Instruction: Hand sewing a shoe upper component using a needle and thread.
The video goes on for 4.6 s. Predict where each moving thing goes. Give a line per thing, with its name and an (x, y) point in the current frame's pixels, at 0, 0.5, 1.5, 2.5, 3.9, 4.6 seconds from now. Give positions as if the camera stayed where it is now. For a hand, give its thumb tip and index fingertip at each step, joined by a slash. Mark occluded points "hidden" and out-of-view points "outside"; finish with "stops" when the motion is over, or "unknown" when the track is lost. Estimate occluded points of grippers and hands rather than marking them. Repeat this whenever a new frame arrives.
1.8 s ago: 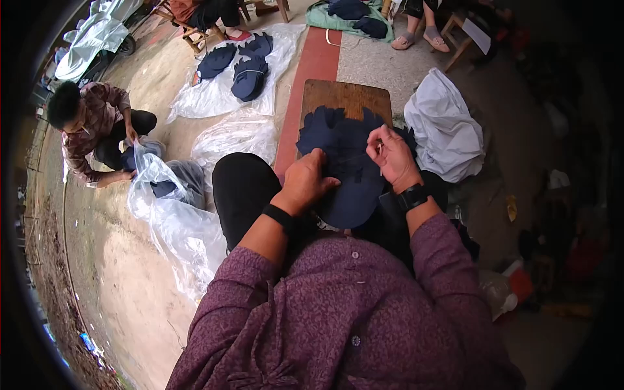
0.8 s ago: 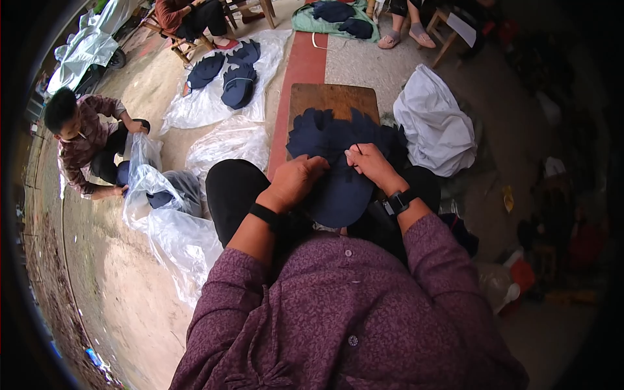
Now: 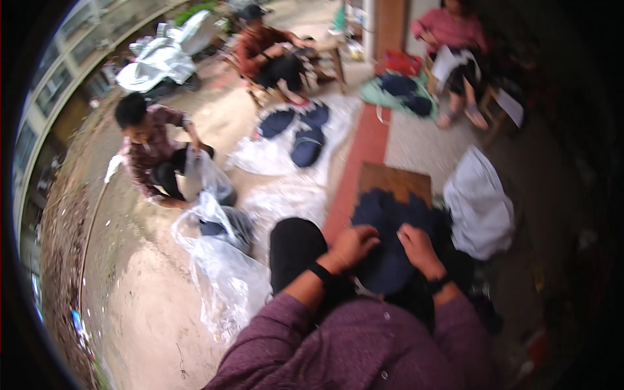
pink plastic needle: hidden hidden (397, 233) (392, 235) (388, 224) (384, 233)
left hand: (376, 242)/(375, 234) (392, 221)/(397, 210) (396, 232)/(396, 242) (390, 241)/(390, 230) (374, 223)/(372, 227) (372, 230)/(368, 230)
right hand: (399, 234)/(403, 236) (392, 237)/(391, 213) (396, 234)/(399, 233) (394, 233)/(398, 239) (392, 247)/(407, 236) (396, 252)/(408, 234)

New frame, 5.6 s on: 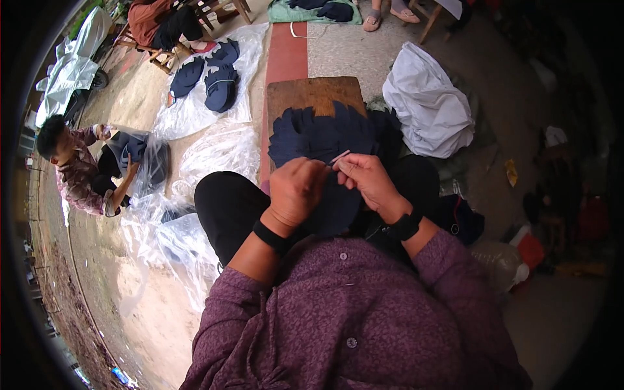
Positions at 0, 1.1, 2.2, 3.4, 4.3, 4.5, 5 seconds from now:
pink plastic needle: (339, 157) (352, 161) hidden (310, 159) (318, 142) (327, 133) (309, 134)
left hand: (322, 168)/(320, 167) (325, 173)/(326, 161) (335, 163)/(333, 156) (292, 162)/(292, 161) (321, 153)/(319, 151) (323, 149)/(325, 142) (297, 147)/(301, 143)
right hand: (335, 170)/(337, 173) (361, 162)/(366, 165) (347, 176)/(349, 157) (344, 182)/(347, 156) (335, 178)/(344, 156) (333, 177)/(344, 156) (331, 168)/(344, 156)

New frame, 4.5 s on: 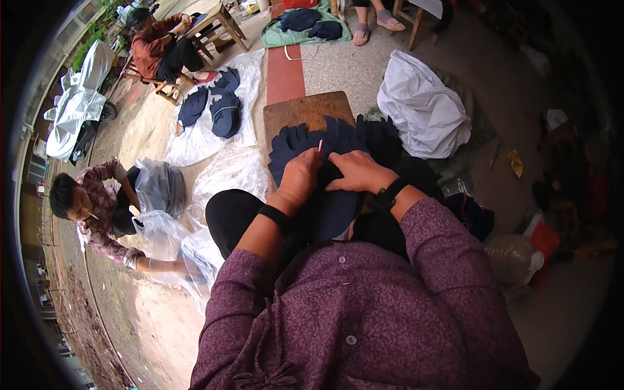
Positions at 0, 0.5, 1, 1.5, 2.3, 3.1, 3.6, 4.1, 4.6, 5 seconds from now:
pink plastic needle: (320, 146) (305, 149) (303, 153) (294, 172) (305, 166) (322, 160) (331, 158) (327, 156) (328, 157) (317, 163)
dark lace thread: hidden hidden hidden (311, 175) (312, 174) hidden hidden hidden hidden (308, 163)
left hand: (318, 161)/(319, 154) (295, 162)/(298, 158) (296, 168)/(297, 162) (276, 185)/(283, 179) (294, 173)/(295, 165) (306, 161)/(306, 163) (313, 155)/(312, 155) (313, 157)/(311, 154) (315, 158)/(313, 153) (304, 163)/(300, 160)
right hand: (330, 186)/(338, 166) (327, 178)/(338, 166) (320, 174)/(326, 164) (322, 176)/(310, 157) (321, 176)/(309, 157) (327, 161)/(327, 154) (340, 156)/(338, 153) (335, 154)/(331, 151) (332, 157)/(335, 155) (320, 163)/(327, 160)

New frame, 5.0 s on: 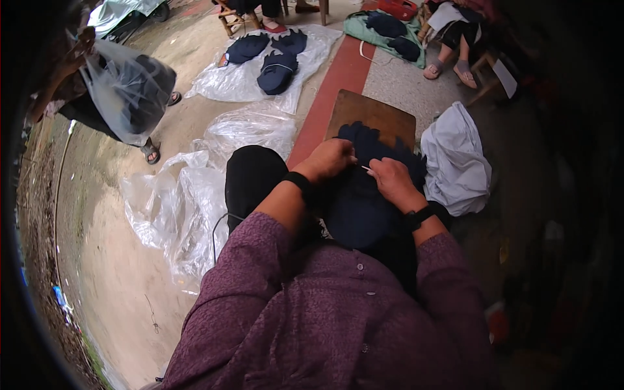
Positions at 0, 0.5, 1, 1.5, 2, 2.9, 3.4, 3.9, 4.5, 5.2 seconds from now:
pink plastic needle: (367, 169) (369, 173) (406, 159) (378, 156) (379, 156) (383, 157) (378, 164) (372, 166) (362, 195) (359, 189)
left hand: (353, 162)/(349, 157) (350, 164)/(346, 160) (346, 164)/(344, 161) (344, 164)/(342, 159) (351, 171)/(358, 165) (345, 173)/(347, 158) (339, 174)/(348, 159) (338, 174)/(348, 158) (361, 198)/(362, 191) (348, 192)/(346, 188)
right hand: (369, 170)/(376, 171) (376, 177)/(381, 177) (409, 169)/(408, 179) (380, 168)/(384, 171) (381, 167)/(384, 170) (383, 167)/(386, 170) (383, 173)/(384, 177) (380, 173)/(382, 176) (369, 203)/(372, 205) (385, 206)/(393, 221)

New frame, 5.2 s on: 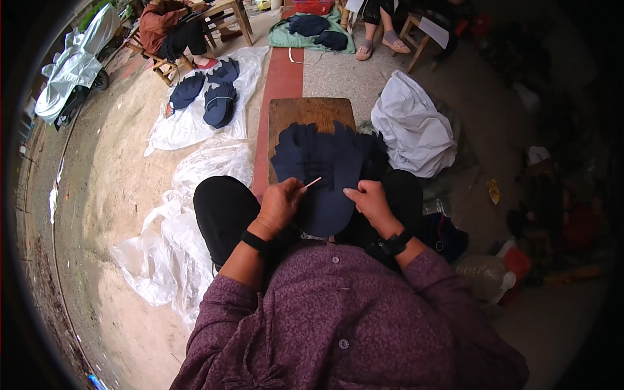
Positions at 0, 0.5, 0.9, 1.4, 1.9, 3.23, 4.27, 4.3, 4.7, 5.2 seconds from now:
navy fabric shoe upper: (323, 178) (399, 118) (468, 192) (424, 263) hidden hidden hidden hidden hidden hidden
pink plastic needle: (312, 183) (279, 163) (298, 171) (305, 174) (295, 175) (323, 168) (319, 171) stops
left hand: (303, 190)/(300, 187) (279, 175)/(277, 177) (289, 180)/(289, 177) (296, 178)/(298, 174) (287, 178)/(288, 177) (307, 177)/(307, 171) stops
right hand: (344, 191)/(357, 201) (424, 134)/(422, 125) (479, 198)/(480, 198) (442, 260)/(442, 264) (407, 243)/(407, 245) (561, 237)/(559, 100) (456, 162)/(467, 70) (417, 153)/(428, 101) (328, 210)/(329, 190) (322, 212)/(324, 183)

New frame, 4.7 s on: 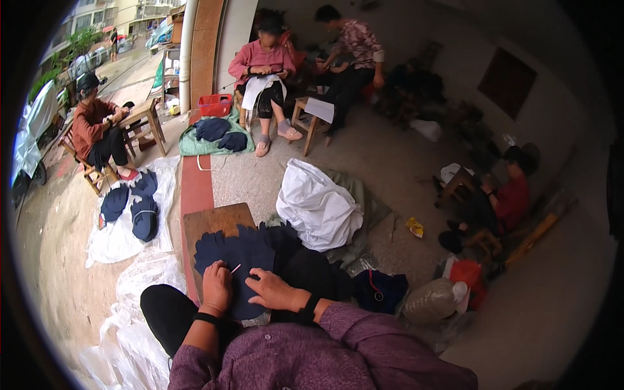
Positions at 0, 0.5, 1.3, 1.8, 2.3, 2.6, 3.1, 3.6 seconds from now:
pink plastic needle: (235, 269) (234, 269) (236, 270) (237, 271) (223, 262) (140, 254) (200, 303) (213, 287)
left hand: (228, 275)/(226, 272) (228, 274)/(227, 272) (229, 275)/(227, 272) (231, 278)/(229, 273) (217, 271)/(216, 269) (143, 266)/(148, 268) (202, 306)/(199, 307) (211, 321)/(209, 323)
right hand: (252, 299)/(248, 283) (249, 302)/(244, 277) (255, 297)/(246, 277) outside/(236, 365) (255, 353)/(276, 356) (238, 273)/(244, 274) (207, 300)/(202, 296) (223, 287)/(224, 289)

